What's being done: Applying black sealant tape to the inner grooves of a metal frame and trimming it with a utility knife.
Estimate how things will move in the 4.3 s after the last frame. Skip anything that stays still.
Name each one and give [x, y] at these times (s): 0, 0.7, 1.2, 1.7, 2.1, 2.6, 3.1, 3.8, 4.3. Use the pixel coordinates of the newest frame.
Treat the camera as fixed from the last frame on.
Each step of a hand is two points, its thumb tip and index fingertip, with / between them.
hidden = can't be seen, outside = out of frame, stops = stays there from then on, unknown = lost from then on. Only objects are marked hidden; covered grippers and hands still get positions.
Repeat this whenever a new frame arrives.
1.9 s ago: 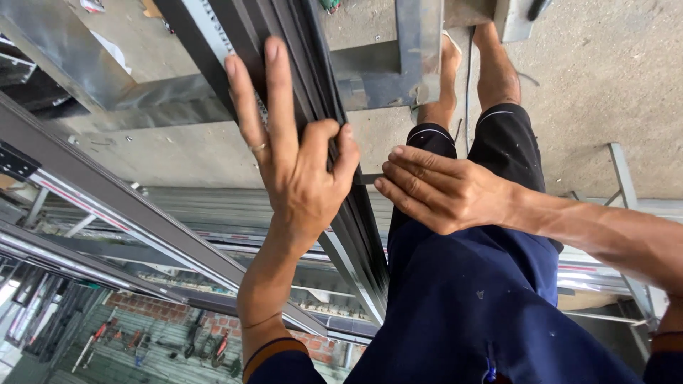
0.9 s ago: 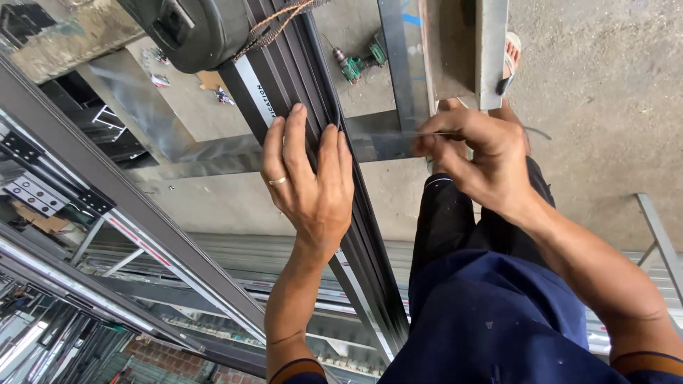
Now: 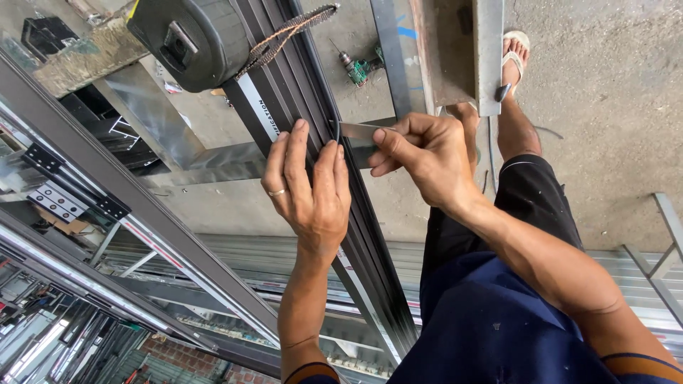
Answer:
small flat metal knife blade: [363, 132] [348, 123] [351, 119] [353, 117] [352, 114] [352, 112] [412, 95] [338, 109] [333, 113]
right hand: [375, 135]/[378, 147] [365, 118]/[366, 135] [366, 116]/[368, 134] [369, 112]/[373, 130] [366, 106]/[370, 128] [366, 103]/[370, 123] [428, 104]/[415, 92] [377, 108]/[353, 98] [365, 108]/[344, 103]

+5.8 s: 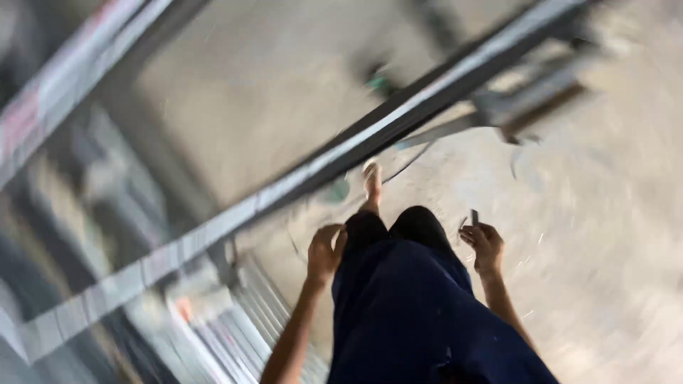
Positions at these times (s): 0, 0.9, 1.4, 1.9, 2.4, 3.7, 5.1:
small flat metal knife blade: [475, 219] [429, 264] [360, 302] [317, 231] [309, 206] [309, 203] [296, 218]
left hand: [346, 232]/[343, 224] [311, 329]/[312, 325] [226, 278]/[228, 274] [306, 208]/[297, 204] [311, 201]/[307, 200] [304, 199]/[310, 199] [303, 199]/[311, 203]
right hand: [472, 227]/[474, 223] [428, 267]/[433, 257] [357, 308]/[358, 304] [313, 241]/[320, 232] [304, 218]/[314, 211] [303, 215]/[314, 212] [294, 226]/[302, 220]

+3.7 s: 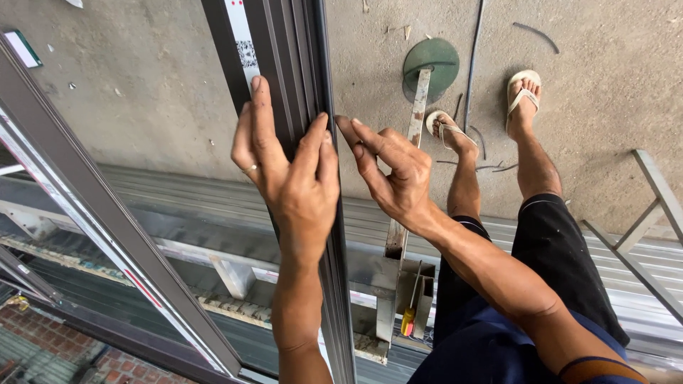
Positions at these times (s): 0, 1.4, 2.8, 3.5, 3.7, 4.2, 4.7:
small flat metal knife blade: [339, 122] [364, 162] [351, 213] [351, 231] [351, 231] [350, 233] [375, 225]
left hand: [319, 126]/[326, 114] [326, 128]/[336, 116] [342, 131]/[331, 114] [336, 130]/[333, 114] [334, 131]/[334, 115] [335, 130]/[332, 113] [349, 136]/[335, 119]
right hand: [359, 148]/[361, 124] [377, 176]/[376, 155] [358, 214]/[349, 210] [363, 235]/[347, 225] [363, 235]/[347, 226] [362, 236]/[346, 228] [391, 234]/[380, 218]

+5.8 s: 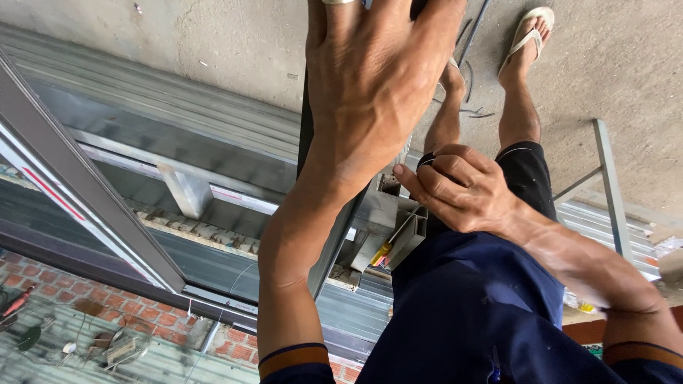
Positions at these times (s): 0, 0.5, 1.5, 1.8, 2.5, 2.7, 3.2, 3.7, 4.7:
small flat metal knife blade: [388, 174] [389, 174] [514, 104] [477, 34] outside outside outside outside outside
black rubber sealing strip: hidden hidden outside outside outside [481, 3] outside outside outside
right hand: [411, 168]/[399, 168] [404, 169]/[409, 175] [517, 135]/[512, 133] [509, 52]/[503, 34] outside/[489, 49] outside/[491, 39] outside/[503, 24] outside/[511, 19] outside/[532, 22]

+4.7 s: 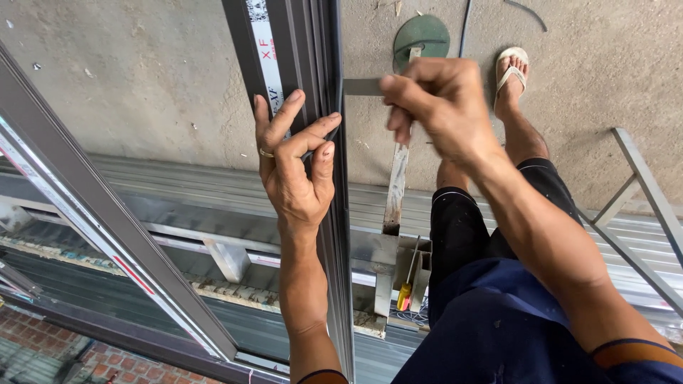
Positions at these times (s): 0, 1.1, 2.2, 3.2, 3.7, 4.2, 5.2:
small flat metal knife blade: [364, 86] [348, 76] [366, 83] outside [504, 363] outside [359, 379]
left hand: [327, 150]/[324, 142] [322, 145]/[323, 136] [500, 249]/[501, 236] [520, 344]/[505, 334] outside outside outside/[361, 382]
right hand: [383, 81]/[390, 106] [388, 78]/[364, 70] [394, 94]/[371, 78] outside [514, 364]/[508, 364] outside [365, 380]/[368, 376]

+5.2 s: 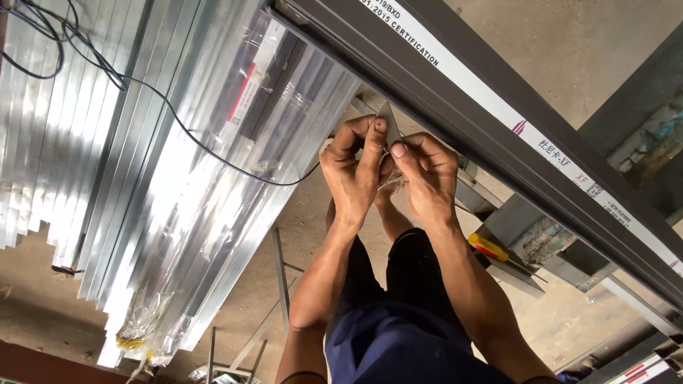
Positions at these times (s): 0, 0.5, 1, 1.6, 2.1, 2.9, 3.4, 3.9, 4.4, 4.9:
small flat metal knife blade: [390, 124] [392, 123] [407, 137] [436, 158] [460, 176] [397, 147] [388, 129] [405, 135] [444, 165] [464, 179]
left hand: [382, 128]/[385, 132] [385, 124]/[386, 129] [406, 131]/[406, 138] [435, 151]/[435, 160] [459, 169]/[459, 179] [398, 145]/[401, 153] [379, 122]/[381, 131] [406, 125]/[407, 132] [454, 155]/[453, 160] [471, 168]/[469, 172]
right hand: [388, 145]/[385, 149] [398, 142]/[394, 152] [411, 154]/[403, 163] [438, 174]/[430, 178] [459, 191]/[450, 194] [401, 171]/[392, 176] [391, 152]/[386, 157] [405, 155]/[397, 159] [430, 178]/[420, 188] [455, 192]/[444, 201]

